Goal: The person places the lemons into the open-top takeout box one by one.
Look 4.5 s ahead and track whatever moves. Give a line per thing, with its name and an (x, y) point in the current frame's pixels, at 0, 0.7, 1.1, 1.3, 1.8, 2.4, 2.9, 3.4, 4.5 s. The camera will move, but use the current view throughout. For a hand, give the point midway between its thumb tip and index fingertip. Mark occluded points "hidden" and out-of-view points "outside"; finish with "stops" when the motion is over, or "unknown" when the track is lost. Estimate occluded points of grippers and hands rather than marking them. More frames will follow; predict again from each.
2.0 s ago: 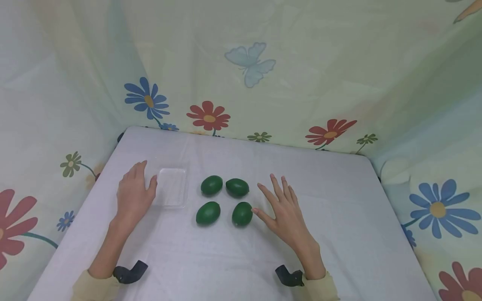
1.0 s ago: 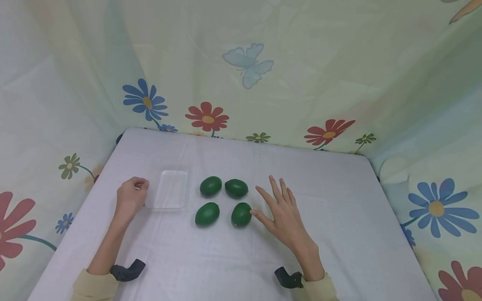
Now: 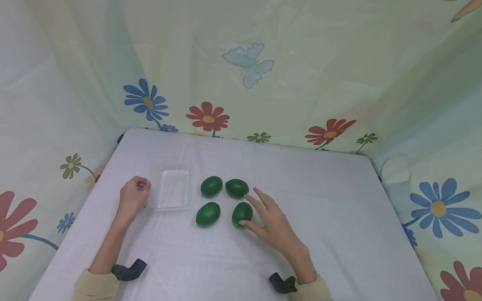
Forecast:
green lemon: (242, 215) (242, 215) (241, 215) (241, 215) (241, 215) (241, 210) (235, 207) (225, 200) (179, 193)
right hand: (254, 210) (241, 219) (245, 218) (246, 218) (246, 218) (245, 213) (238, 210) (228, 205) (182, 197)

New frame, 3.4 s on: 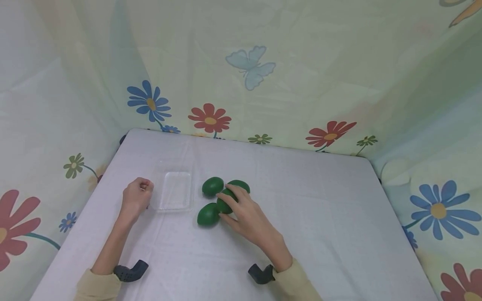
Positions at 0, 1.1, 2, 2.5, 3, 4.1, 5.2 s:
green lemon: (227, 201) (181, 193) (177, 199) stops
right hand: (229, 205) (184, 197) (181, 201) (186, 201) (205, 200) (242, 189) (245, 188)

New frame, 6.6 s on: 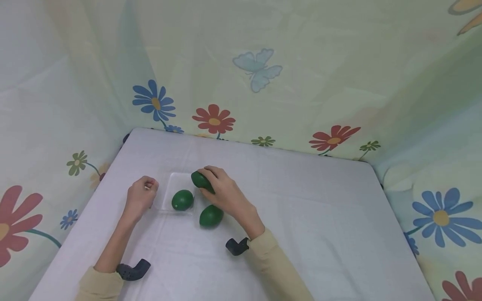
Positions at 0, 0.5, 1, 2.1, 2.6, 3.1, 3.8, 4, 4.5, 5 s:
green lemon: (203, 181) (186, 179) (174, 178) (175, 182) stops
right hand: (210, 182) (194, 180) (182, 178) (183, 180) (206, 179) (225, 184) (220, 188) (220, 189) (220, 189) (220, 184)

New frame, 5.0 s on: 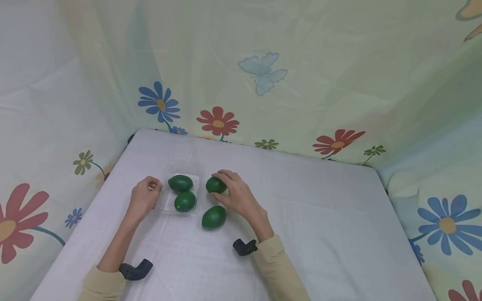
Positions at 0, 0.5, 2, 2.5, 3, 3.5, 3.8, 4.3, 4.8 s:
green lemon: (216, 185) (205, 174) (192, 171) stops
right hand: (223, 186) (211, 175) (198, 169) (207, 174) (216, 191) (220, 211) (219, 218) (221, 221) (223, 220)

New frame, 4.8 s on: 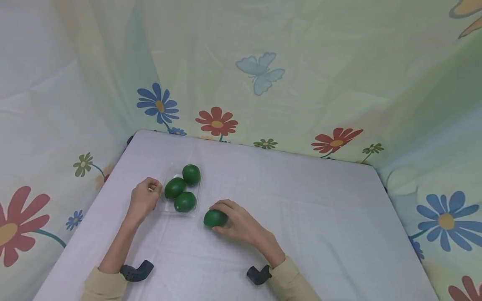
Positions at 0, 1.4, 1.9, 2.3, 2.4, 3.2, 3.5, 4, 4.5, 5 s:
green lemon: (215, 218) (193, 181) stops
left hand: (171, 185) (171, 185) (171, 185) (171, 185) (171, 184) (205, 187) (211, 192) unknown
right hand: (223, 220) (199, 183) (198, 185) (221, 187) (232, 188) (269, 198) (268, 207) (267, 208) (266, 208) (261, 209)

